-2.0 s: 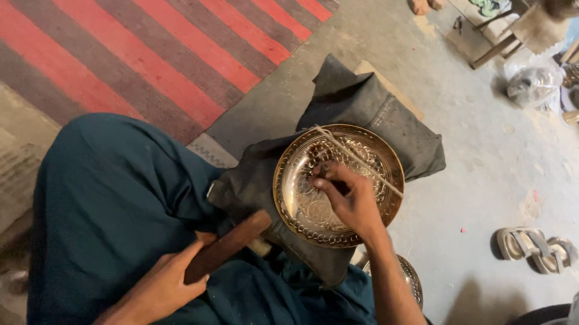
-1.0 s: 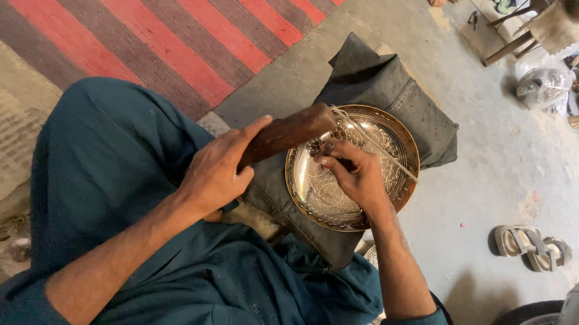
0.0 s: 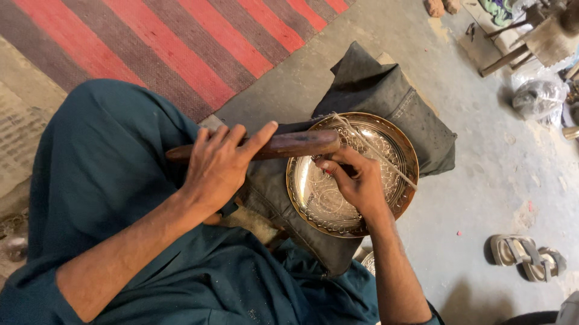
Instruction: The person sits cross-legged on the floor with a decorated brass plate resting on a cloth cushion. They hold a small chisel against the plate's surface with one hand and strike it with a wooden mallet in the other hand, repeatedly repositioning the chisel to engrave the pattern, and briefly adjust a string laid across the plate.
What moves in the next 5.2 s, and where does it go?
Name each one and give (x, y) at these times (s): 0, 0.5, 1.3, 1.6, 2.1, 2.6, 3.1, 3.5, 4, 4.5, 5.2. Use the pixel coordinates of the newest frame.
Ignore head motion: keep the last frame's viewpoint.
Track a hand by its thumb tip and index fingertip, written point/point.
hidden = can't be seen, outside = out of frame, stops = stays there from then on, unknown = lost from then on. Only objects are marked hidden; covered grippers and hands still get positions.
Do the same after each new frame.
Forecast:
wooden mallet: (255, 147) (264, 137) (255, 140) (267, 145) (280, 131) (268, 149) (266, 138) (280, 132) (264, 130) (285, 129) (262, 126)
small metal chisel: (326, 158) (326, 155) (329, 155) (332, 160) (331, 161) (333, 167) (332, 167) stops
left hand: (247, 160)/(270, 120) (248, 165)/(267, 120) (237, 161)/(258, 117) (246, 171)/(270, 122) (247, 135)/(290, 113) (240, 175)/(274, 126) (245, 155)/(281, 113) (254, 128)/(296, 113) stops

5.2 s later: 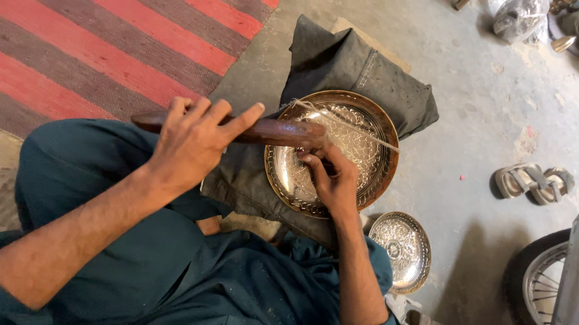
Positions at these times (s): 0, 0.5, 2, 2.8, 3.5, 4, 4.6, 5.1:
wooden mallet: (233, 128) (229, 126) (258, 124) (274, 113) (250, 108) (250, 118) (247, 118) (241, 120)
small metal chisel: (312, 152) (316, 151) (328, 159) (311, 158) (314, 155) (308, 153) stops
left hand: (226, 131)/(260, 104) (222, 141)/(249, 102) (232, 154)/(261, 108) (240, 134)/(283, 90) (228, 117)/(272, 90) (221, 135)/(257, 93) (230, 130)/(263, 92) (222, 123)/(258, 97)
right hand: (306, 156)/(307, 147) (310, 157)/(313, 142) (324, 161)/(326, 153) (305, 161)/(309, 152) (306, 159)/(308, 150) (301, 158)/(308, 145) stops

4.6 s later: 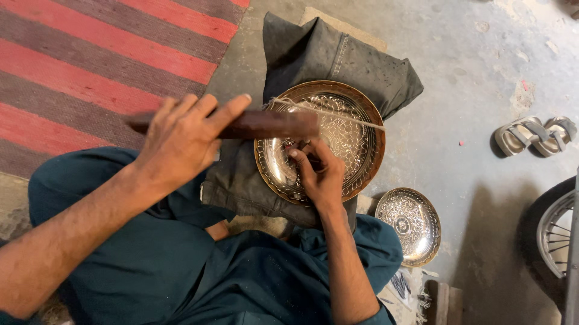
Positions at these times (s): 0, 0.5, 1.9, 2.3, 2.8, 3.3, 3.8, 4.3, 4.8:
wooden mallet: (224, 125) (221, 127) (211, 131) (216, 228) (214, 241) stops
small metal chisel: (302, 147) (301, 147) (298, 147) (403, 182) hidden hidden hidden hidden hidden
left hand: (220, 137)/(245, 95) (211, 131)/(241, 100) (201, 141)/(226, 104) (208, 264)/(208, 218) (291, 162)/(280, 101) (299, 161)/(285, 85) (242, 151)/(233, 151) (258, 133)/(257, 125) (265, 140)/(261, 122)
right hand: (294, 152)/(298, 143) (294, 152)/(298, 139) (294, 150)/(295, 142) (401, 178)/(403, 177) (367, 190)/(360, 187) (367, 189)/(357, 188) (382, 167)/(373, 164) (364, 176)/(358, 174) (341, 202)/(347, 197)

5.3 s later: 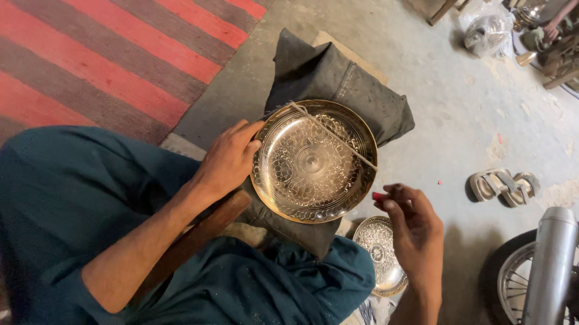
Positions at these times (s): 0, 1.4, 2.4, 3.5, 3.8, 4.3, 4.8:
wooden mallet: (194, 239) (212, 183) (199, 177) (208, 175) (212, 161) (219, 158) (213, 163)
small metal chisel: (387, 193) (286, 149) (286, 152) (284, 150) (288, 149) (290, 152) (309, 148)
left hand: (260, 142)/(264, 122) (206, 194)/(210, 148) (207, 171)/(218, 130) (211, 173)/(214, 128) (206, 180)/(209, 127) (216, 183)/(219, 129) (202, 175)/(215, 123)
right hand: (388, 205)/(387, 194) (286, 160)/(285, 145) (285, 159)/(288, 149) (285, 160)/(286, 146) (286, 161)/(286, 149) (288, 162)/(287, 146) (303, 157)/(306, 158)

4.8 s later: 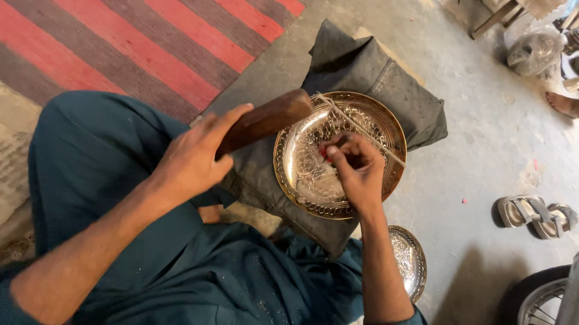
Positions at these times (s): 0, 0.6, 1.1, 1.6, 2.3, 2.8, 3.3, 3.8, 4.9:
wooden mallet: (249, 129) (254, 142) (263, 129) (248, 133) (266, 123) (245, 132) (258, 123) (251, 122) (275, 117)
small metal chisel: (335, 144) (319, 151) (318, 152) (319, 152) (320, 150) (318, 153) (318, 149) (325, 152) (352, 166)
left hand: (226, 158)/(246, 106) (235, 170)/(252, 122) (237, 145)/(266, 107) (239, 144)/(267, 108) (239, 142)/(269, 107) (237, 137)/(268, 106) (238, 139)/(264, 98) (229, 145)/(252, 101) (245, 130)/(288, 92)
right hand: (327, 152)/(330, 154) (314, 159)/(321, 141) (311, 160)/(317, 148) (314, 159)/(317, 146) (314, 158)/(318, 147) (312, 158)/(316, 145) (312, 156)/(316, 143) (318, 159)/(320, 148) (345, 164)/(348, 160)

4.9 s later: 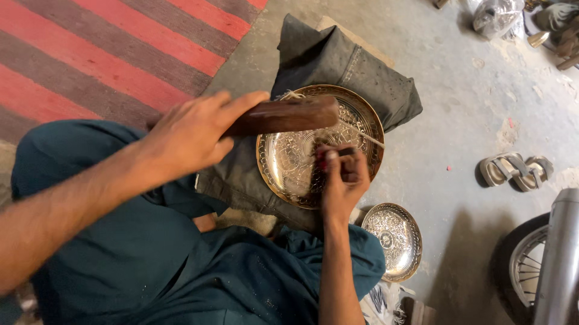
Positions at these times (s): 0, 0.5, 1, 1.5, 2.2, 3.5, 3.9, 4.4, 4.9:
wooden mallet: (253, 118) (244, 128) (239, 117) (246, 117) (242, 122) (240, 124) (236, 125) (226, 127) (219, 137)
small metal chisel: (337, 153) (308, 156) (309, 158) (314, 152) (301, 151) (300, 151) (299, 152) (300, 152) (323, 156)
left hand: (226, 135)/(262, 92) (217, 152)/(244, 107) (235, 120)/(277, 97) (222, 133)/(260, 91) (220, 142)/(249, 94) (223, 134)/(252, 97) (223, 137)/(252, 98) (219, 136)/(249, 101) (197, 168)/(210, 125)
right hand: (330, 153)/(332, 149) (302, 160)/(306, 149) (298, 160)/(303, 152) (306, 156)/(309, 145) (295, 159)/(299, 144) (295, 157)/(298, 148) (293, 157)/(296, 144) (293, 159)/(298, 143) (321, 156)/(322, 151)

